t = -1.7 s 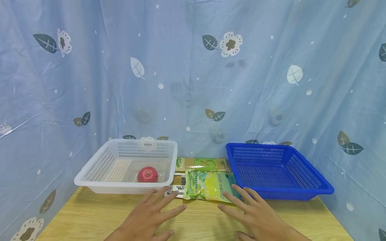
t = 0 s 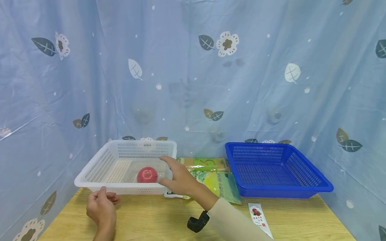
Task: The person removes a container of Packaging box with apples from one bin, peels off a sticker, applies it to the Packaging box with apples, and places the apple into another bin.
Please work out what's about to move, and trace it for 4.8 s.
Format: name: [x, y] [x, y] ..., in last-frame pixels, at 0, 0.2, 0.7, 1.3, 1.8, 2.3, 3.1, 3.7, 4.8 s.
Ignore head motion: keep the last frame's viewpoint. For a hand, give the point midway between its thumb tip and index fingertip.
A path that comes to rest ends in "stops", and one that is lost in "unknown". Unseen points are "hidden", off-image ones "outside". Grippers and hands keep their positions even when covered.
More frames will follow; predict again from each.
clear plastic box with red apple: [147, 173] [147, 173] [147, 173] [144, 172] [138, 172] [137, 171] [137, 165] [145, 157] [171, 161]
left hand: [103, 190] [100, 189] [94, 189] stops
right hand: [159, 168] [155, 165] [152, 158] [156, 163] [153, 166] [149, 163] [149, 156] [161, 150] [192, 157]

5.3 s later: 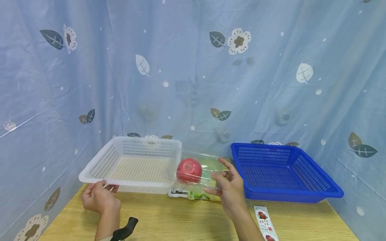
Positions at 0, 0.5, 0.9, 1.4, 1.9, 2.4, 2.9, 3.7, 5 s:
clear plastic box with red apple: [197, 171] [207, 182] [212, 197] [208, 205] [208, 208] [207, 216] stops
left hand: [98, 184] [98, 183] [97, 183] [98, 183] [98, 183] [105, 184] [139, 193] [181, 203] [183, 209]
right hand: [217, 166] [229, 177] [233, 191] [229, 201] [230, 205] [230, 211] [230, 212] [261, 210] [264, 219]

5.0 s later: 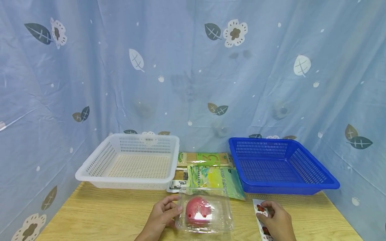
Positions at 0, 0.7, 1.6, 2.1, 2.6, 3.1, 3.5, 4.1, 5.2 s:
white fruit label sticker: [261, 210] [262, 211] [261, 201] [243, 190] [213, 202] [206, 207] stops
right hand: [262, 213] [265, 206] [261, 196] [242, 188] [213, 194] [208, 200] [206, 200] stops

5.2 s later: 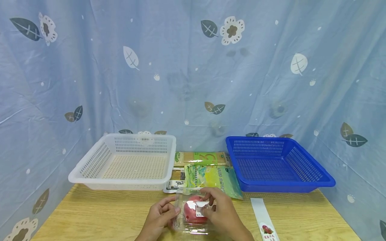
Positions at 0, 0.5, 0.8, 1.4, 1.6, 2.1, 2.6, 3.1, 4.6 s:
clear plastic box with red apple: [200, 212] [201, 212] [201, 212] [201, 212] [202, 212] [202, 213] [204, 213] [204, 212] [226, 171]
white fruit label sticker: [201, 209] [202, 209] [201, 208] [202, 206] [202, 207] [203, 207] [202, 206] [203, 206] [224, 166]
left hand: [179, 205] [179, 205] [179, 205] [179, 206] [179, 206] [180, 206] [180, 206] [182, 212] [204, 171]
right hand: [201, 203] [203, 204] [201, 199] [207, 193] [206, 196] [208, 204] [237, 179] [286, 175] [302, 186]

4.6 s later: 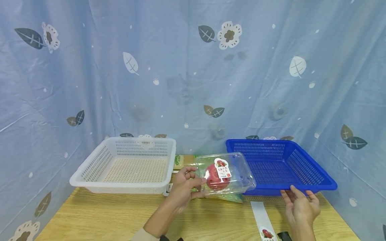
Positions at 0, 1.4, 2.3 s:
clear plastic box with red apple: [224, 174] [260, 166] [262, 170]
white fruit label sticker: [223, 169] [262, 160] [263, 167]
left hand: [203, 174] [248, 161] [252, 172]

